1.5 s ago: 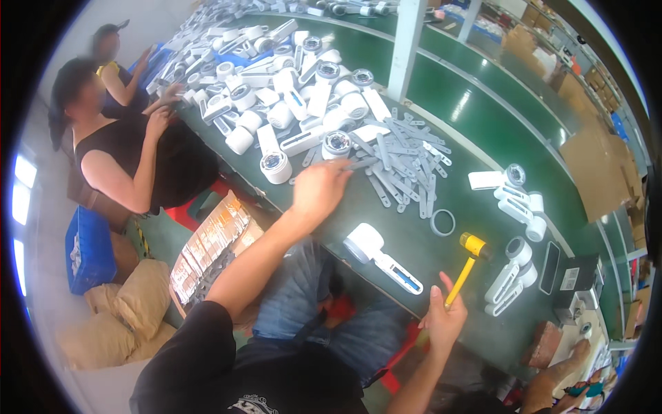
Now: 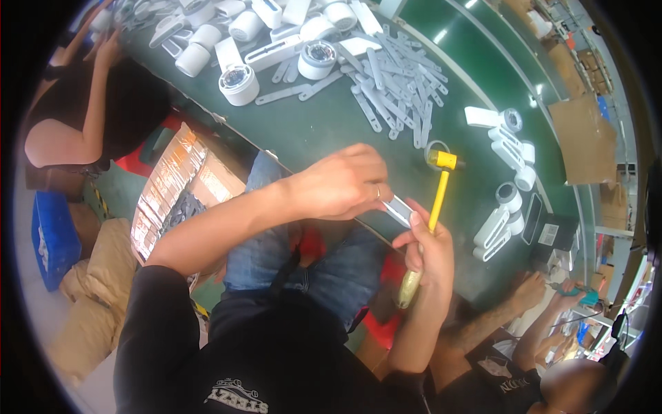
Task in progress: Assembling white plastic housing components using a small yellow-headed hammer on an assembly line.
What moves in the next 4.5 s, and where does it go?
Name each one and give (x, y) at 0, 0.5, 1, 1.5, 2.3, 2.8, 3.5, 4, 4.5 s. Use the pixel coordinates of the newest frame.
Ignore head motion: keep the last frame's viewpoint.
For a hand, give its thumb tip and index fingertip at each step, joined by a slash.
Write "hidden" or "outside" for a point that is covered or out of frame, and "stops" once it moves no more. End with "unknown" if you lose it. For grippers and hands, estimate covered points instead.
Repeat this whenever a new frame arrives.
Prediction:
small yellow hammer: (439, 202) (437, 207) (443, 250) (434, 267) (441, 259) (414, 222) (498, 232) (493, 236) (497, 225)
white plastic fan housing: (385, 201) (372, 184) (380, 196) (386, 195) (419, 192) (421, 191) (152, 100) hidden hidden
grey plastic cover strip: (398, 209) (402, 207) (405, 213) (405, 212) (396, 190) (391, 186) (139, 125) hidden hidden
left hand: (376, 211)/(383, 198) (373, 210)/(397, 205) (372, 208)/(399, 206) (375, 207)/(400, 206) (371, 211)/(393, 197) (377, 195)/(393, 154) (144, 147)/(130, 135) (156, 63)/(154, 70) (156, 52)/(150, 46)
right hand: (412, 213)/(405, 205) (407, 212)/(401, 204) (430, 280)/(438, 256) (413, 291)/(425, 266) (428, 284)/(434, 261) (402, 258)/(415, 229) (475, 234)/(491, 234) (471, 243)/(481, 243) (473, 228)/(482, 229)

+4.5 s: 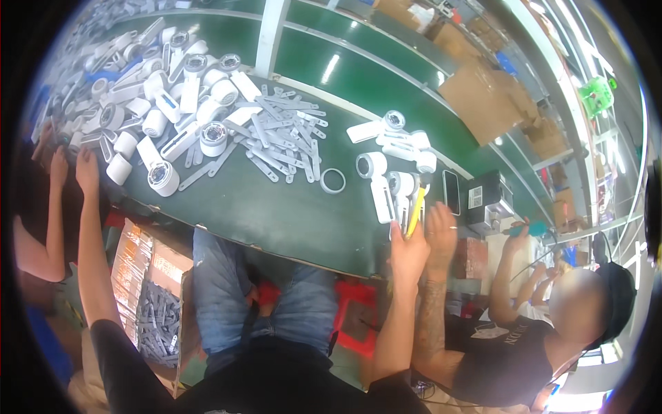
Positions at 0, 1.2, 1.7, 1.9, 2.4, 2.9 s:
small yellow hammer: (416, 213) (382, 226) (396, 260) (359, 229) (348, 220) (347, 221)
grey plastic cover strip: hidden (274, 155) (345, 256) (314, 235) (314, 233) (311, 238)
left hand: (93, 153)/(86, 146) (260, 166)/(261, 154) (302, 256)/(306, 232) (291, 236)/(298, 200) (298, 237)/(296, 226) (297, 244)/(301, 228)
right hand: (394, 226)/(405, 223) (351, 244)/(353, 229) (355, 265)/(351, 256) (335, 245)/(331, 238) (330, 240)/(329, 230) (326, 237)/(321, 234)

